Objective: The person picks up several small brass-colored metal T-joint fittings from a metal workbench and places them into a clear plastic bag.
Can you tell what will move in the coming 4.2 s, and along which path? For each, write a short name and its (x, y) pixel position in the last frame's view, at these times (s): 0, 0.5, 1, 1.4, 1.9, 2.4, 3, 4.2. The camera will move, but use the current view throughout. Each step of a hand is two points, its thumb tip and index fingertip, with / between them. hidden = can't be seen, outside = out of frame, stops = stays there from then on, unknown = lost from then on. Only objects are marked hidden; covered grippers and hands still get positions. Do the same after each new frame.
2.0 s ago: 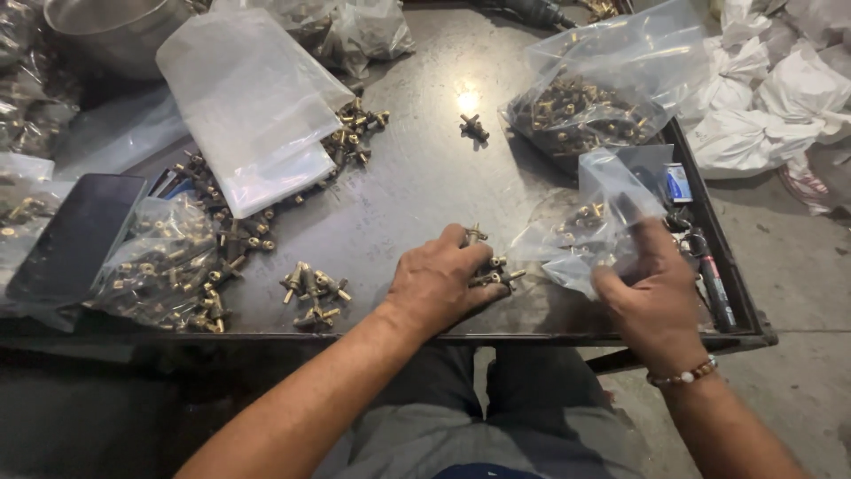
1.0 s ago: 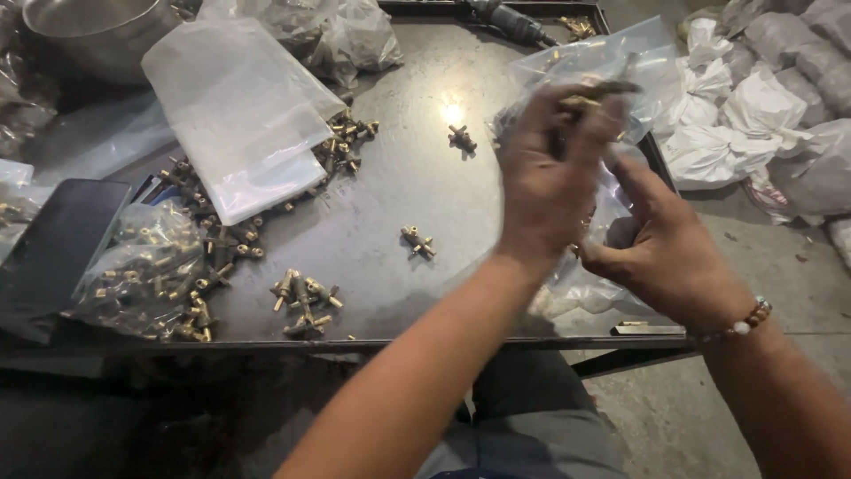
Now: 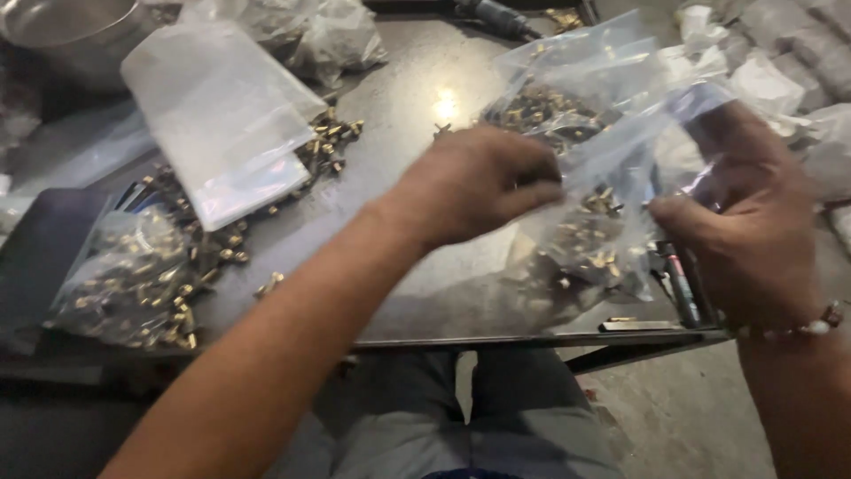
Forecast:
clear plastic bag with brass fittings: (596, 213) (574, 249) (578, 244) (575, 245) (572, 247) (581, 233) (606, 230) (570, 244)
handful of brass T-fittings: (271, 286) (281, 324) (380, 291) (391, 285) (392, 281) (414, 282) (583, 196) hidden
left hand: (549, 213)/(537, 204) (283, 353)/(279, 288) (362, 321)/(359, 256) (371, 304)/(367, 263) (387, 293)/(381, 242) (439, 292)/(433, 279) (607, 196)/(593, 189) (262, 227)/(244, 195)
right hand: (640, 212)/(663, 103) (579, 279)/(599, 216) (580, 278)/(602, 214) (578, 274)/(603, 213) (579, 274)/(604, 210) (595, 268)/(618, 202) (618, 268)/(635, 167) (577, 290)/(600, 223)

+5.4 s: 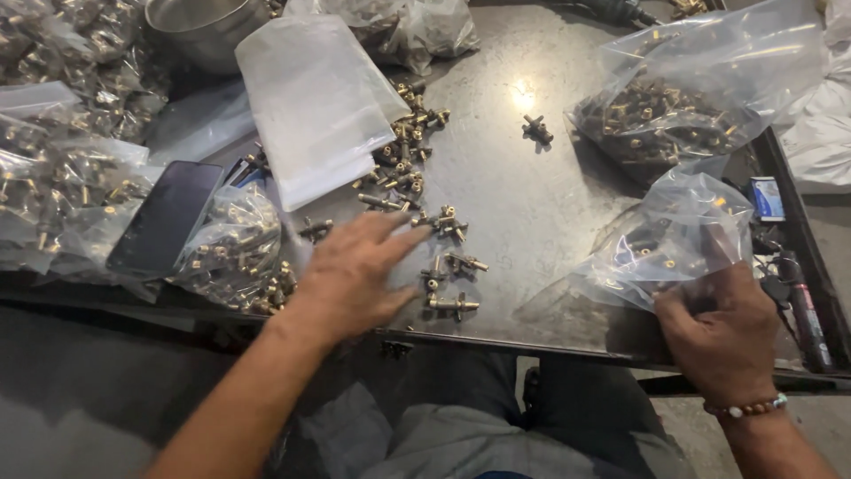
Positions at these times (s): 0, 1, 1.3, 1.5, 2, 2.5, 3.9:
clear plastic bag with brass fittings: (668, 243) (659, 247) (664, 244) (664, 243) (698, 211) (727, 222) (706, 229)
handful of brass T-fittings: (445, 263) (467, 270) (485, 273) (501, 262) (638, 195) (716, 226) hidden
left hand: (416, 292)/(427, 229) (444, 313)/(446, 280) (495, 325)/(517, 239) (515, 294)/(511, 270) (690, 189)/(689, 189) (704, 236)/(727, 173) (654, 253)/(637, 237)
right hand: (666, 289)/(703, 216) (662, 287)/(698, 220) (664, 288)/(703, 220) (670, 288)/(710, 217) (690, 264)/(711, 153) (745, 237)/(749, 174) (716, 244)/(756, 181)

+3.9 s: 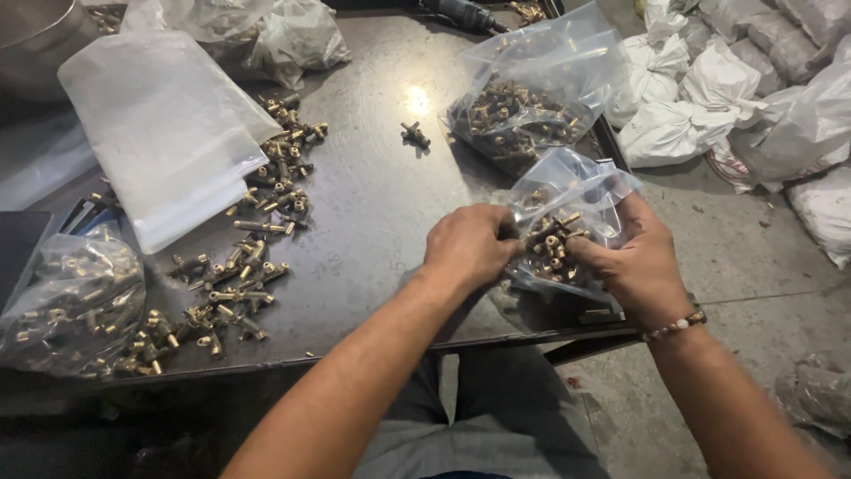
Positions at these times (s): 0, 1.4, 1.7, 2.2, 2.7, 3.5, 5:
clear plastic bag with brass fittings: (561, 226) (530, 225) (537, 220) (512, 242) (513, 244) (508, 244) (535, 218)
handful of brass T-fittings: (243, 270) (243, 270) (243, 270) (227, 294) (306, 295) (319, 287) (507, 264)
left hand: (523, 254)/(509, 240) (526, 224)/(531, 209) (422, 222)/(438, 228) (247, 331)/(225, 247) (306, 330)/(305, 250) (295, 288)/(308, 230) (522, 275)/(534, 257)
right hand: (569, 239)/(592, 180) (562, 272)/(544, 177) (563, 257)/(558, 180) (506, 297)/(528, 272) (505, 295)/(525, 276) (502, 294)/(522, 277) (553, 277)/(557, 166)

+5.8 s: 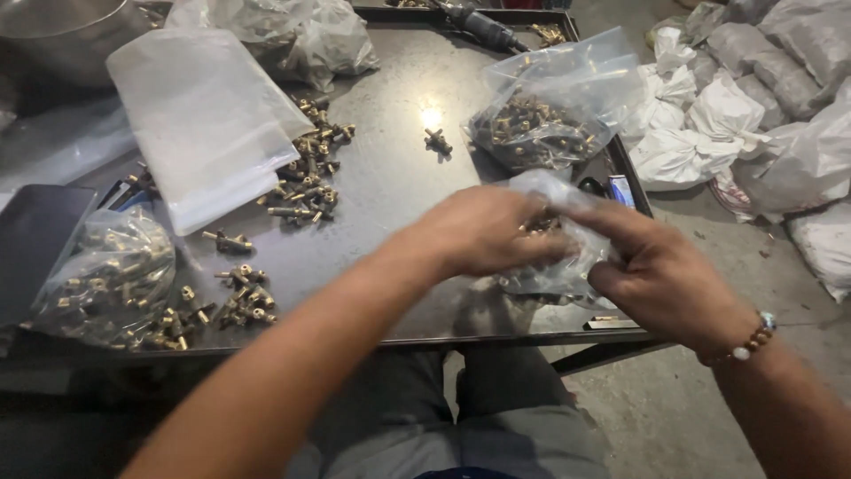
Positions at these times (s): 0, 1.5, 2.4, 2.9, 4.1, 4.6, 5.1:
clear plastic bag with brass fittings: (556, 239) (558, 251) (557, 250) (559, 253) (578, 218) (581, 227) (566, 229)
handful of brass T-fittings: (304, 197) (331, 230) (389, 285) (389, 285) (593, 245) hidden hidden
left hand: (567, 250)/(538, 229) (344, 246)/(335, 213) (321, 252)/(327, 221) (356, 253)/(350, 237) (620, 263)/(619, 246) (583, 269)/(552, 251) (475, 240)/(458, 223)
right hand: (601, 275)/(583, 189) (558, 292)/(572, 254) (543, 294)/(569, 228) (544, 293)/(569, 228) (590, 292)/(601, 180) (612, 270)/(619, 171) (604, 254)/(602, 167)

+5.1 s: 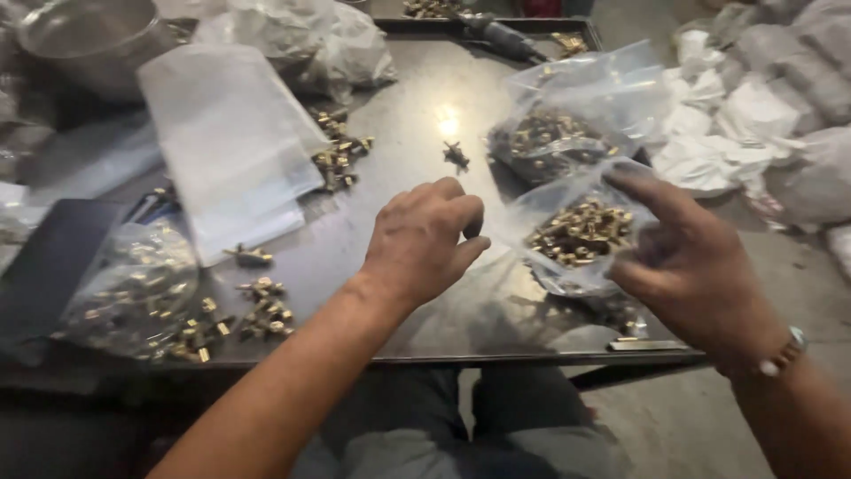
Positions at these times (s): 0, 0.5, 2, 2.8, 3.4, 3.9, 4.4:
clear plastic bag with brass fittings: (581, 233) (588, 237) (582, 244) (583, 248) (576, 247) (572, 245) (612, 256)
handful of brass T-fittings: (340, 160) (343, 139) (382, 262) (401, 264) (412, 266) (364, 242) (620, 148)
left hand: (486, 244)/(469, 227) (375, 177)/(360, 125) (303, 264)/(297, 245) (424, 324)/(428, 238) (413, 283)/(421, 254) (342, 198)/(374, 207) (635, 153)/(637, 153)
right hand: (621, 259)/(620, 169) (567, 289)/(570, 228) (561, 293)/(563, 236) (566, 292)/(567, 238) (602, 286)/(627, 218) (596, 286)/(611, 223) (620, 259)/(629, 168)

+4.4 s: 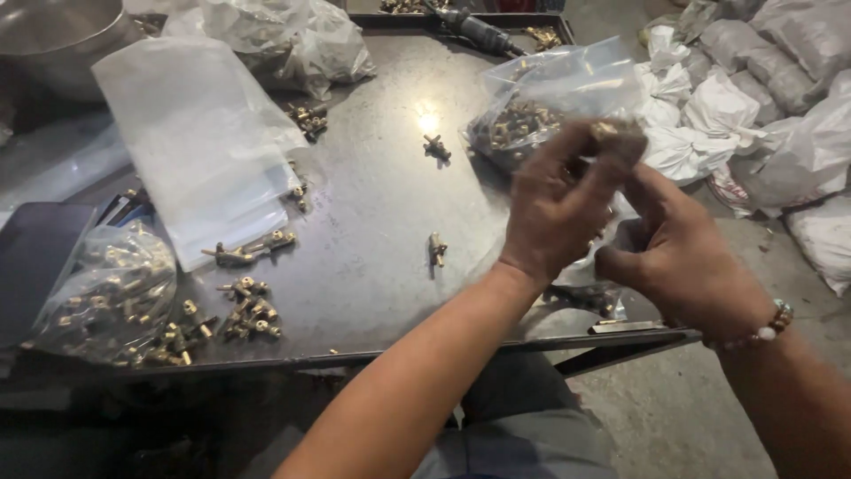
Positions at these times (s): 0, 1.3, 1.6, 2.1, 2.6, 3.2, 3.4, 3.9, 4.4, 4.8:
clear plastic bag with brass fittings: (592, 253) (565, 252) (563, 251) (559, 251) (563, 247) (567, 242) (567, 237) (571, 250) (558, 240) (563, 241)
handful of brass T-fittings: (250, 309) (376, 290) (417, 281) (419, 279) (435, 276) (431, 282) (519, 249) hidden hidden hidden
left hand: (611, 151)/(612, 151) (351, 335)/(338, 249) (349, 333)/(336, 279) (394, 320)/(389, 276) (449, 309)/(454, 251) (446, 305)/(438, 273) (556, 276)/(537, 244) (527, 262)/(500, 223) (516, 152)/(505, 191) (527, 144)/(507, 180)
right hand: (600, 256)/(605, 165) (581, 292)/(592, 229) (576, 290)/(590, 222) (575, 288)/(589, 226) (576, 285)/(592, 224) (596, 273)/(611, 188) (591, 270)/(601, 192) (598, 281)/(603, 208) (652, 222)/(661, 146) (631, 253)/(646, 164)

